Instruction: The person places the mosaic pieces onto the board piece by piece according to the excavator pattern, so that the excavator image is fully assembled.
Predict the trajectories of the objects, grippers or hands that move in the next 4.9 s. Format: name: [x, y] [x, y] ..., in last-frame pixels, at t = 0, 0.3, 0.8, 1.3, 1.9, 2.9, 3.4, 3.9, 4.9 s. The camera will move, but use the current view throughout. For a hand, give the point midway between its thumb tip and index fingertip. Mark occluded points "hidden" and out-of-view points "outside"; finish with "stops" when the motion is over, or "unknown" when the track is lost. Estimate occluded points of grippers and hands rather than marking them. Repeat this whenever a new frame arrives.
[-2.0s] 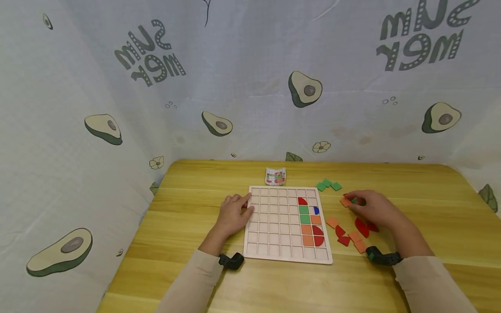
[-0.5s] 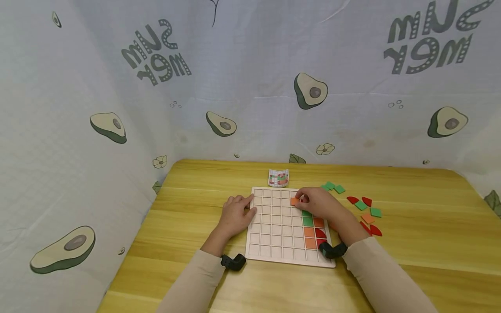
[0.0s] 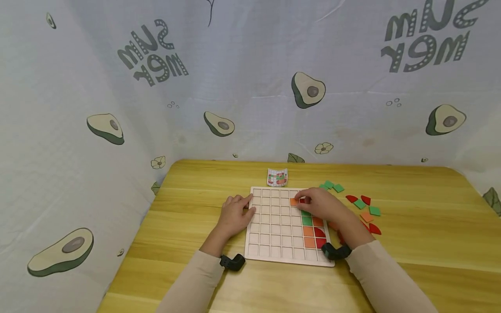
red quarter-circle tile: [352, 198] [351, 198] [351, 199] [346, 199] [327, 200] [295, 210] stops
right hand: [306, 204] [330, 200] [365, 204] [357, 203] [338, 204] [305, 213] [316, 204] [343, 208] [345, 228]

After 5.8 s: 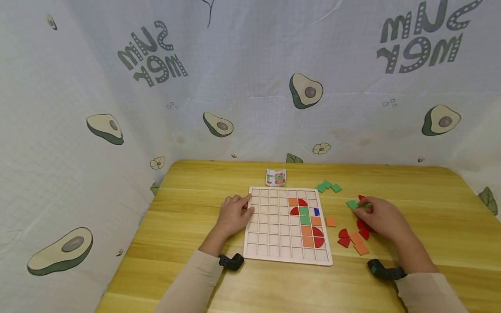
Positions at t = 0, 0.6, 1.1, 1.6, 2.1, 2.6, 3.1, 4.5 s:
green square tile: [352, 204] [318, 209] [295, 219] stops
orange square tile: [331, 223] hidden hidden hidden [331, 222] [317, 222] [296, 230] [295, 230]
orange square tile: [363, 215] [363, 215] [363, 215] [363, 215] [363, 215] [363, 215] [363, 215] [352, 213]
right hand: [367, 211] [328, 214] [304, 223] [323, 214] [342, 226] [331, 229] [309, 235] [367, 219]

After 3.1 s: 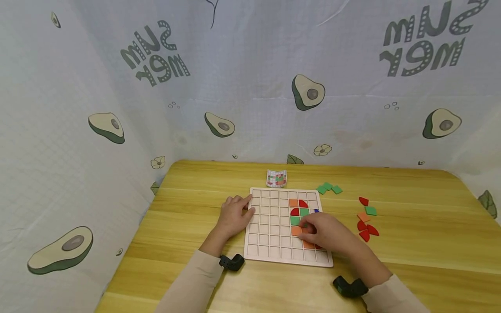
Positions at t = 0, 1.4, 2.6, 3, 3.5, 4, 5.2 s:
orange square tile: [363, 217] [352, 215] [305, 234] [298, 243] stops
right hand: [309, 236] [367, 221] [317, 240] [310, 248] [311, 246] [319, 241] [349, 239]

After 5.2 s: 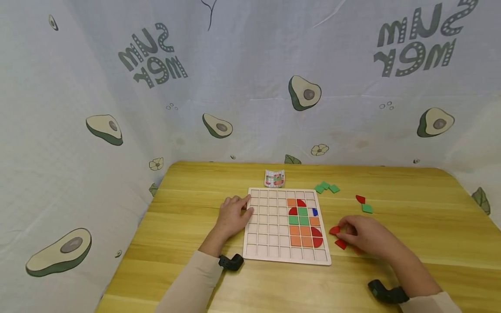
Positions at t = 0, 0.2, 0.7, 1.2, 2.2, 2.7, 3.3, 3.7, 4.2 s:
red quarter-circle tile: [334, 230] [332, 231] [331, 228] [334, 231] [293, 237] [284, 238] stops
right hand: [347, 237] [346, 240] [341, 233] [343, 237] [303, 243] [294, 244] [300, 242] [336, 235] [353, 248]

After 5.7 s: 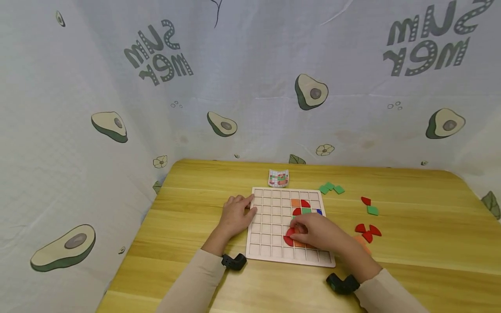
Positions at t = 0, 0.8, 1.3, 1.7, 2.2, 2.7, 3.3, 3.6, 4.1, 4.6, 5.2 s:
green square tile: [373, 210] [373, 210] [373, 210] [372, 209] [355, 207] [307, 211] [287, 219] stops
green square tile: [339, 190] [339, 190] [339, 190] [339, 190] [339, 190] [339, 190] [339, 190] [339, 190] [339, 190] [339, 189] [307, 196]
right hand: [300, 236] [301, 234] [342, 221] [384, 211] [368, 213] [320, 216] [298, 224] [299, 222] [345, 193] [353, 193] [320, 200]

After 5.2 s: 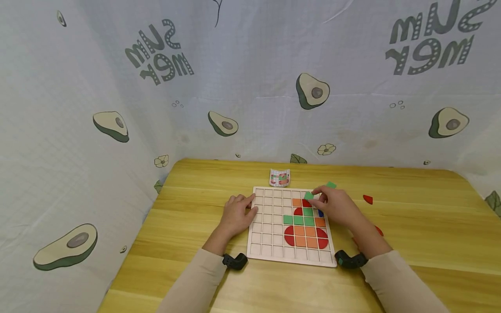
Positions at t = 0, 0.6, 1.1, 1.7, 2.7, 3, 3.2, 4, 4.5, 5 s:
green square tile: [308, 196] [287, 210] stops
red quarter-circle tile: [368, 199] [368, 199] [368, 199] hidden [360, 197] [359, 197] [354, 197] [293, 197] [287, 200] [286, 202]
right hand: [321, 200] [299, 212] [300, 213] [341, 201] [371, 201] [368, 201] [363, 201] [303, 199] [297, 202] [296, 203]

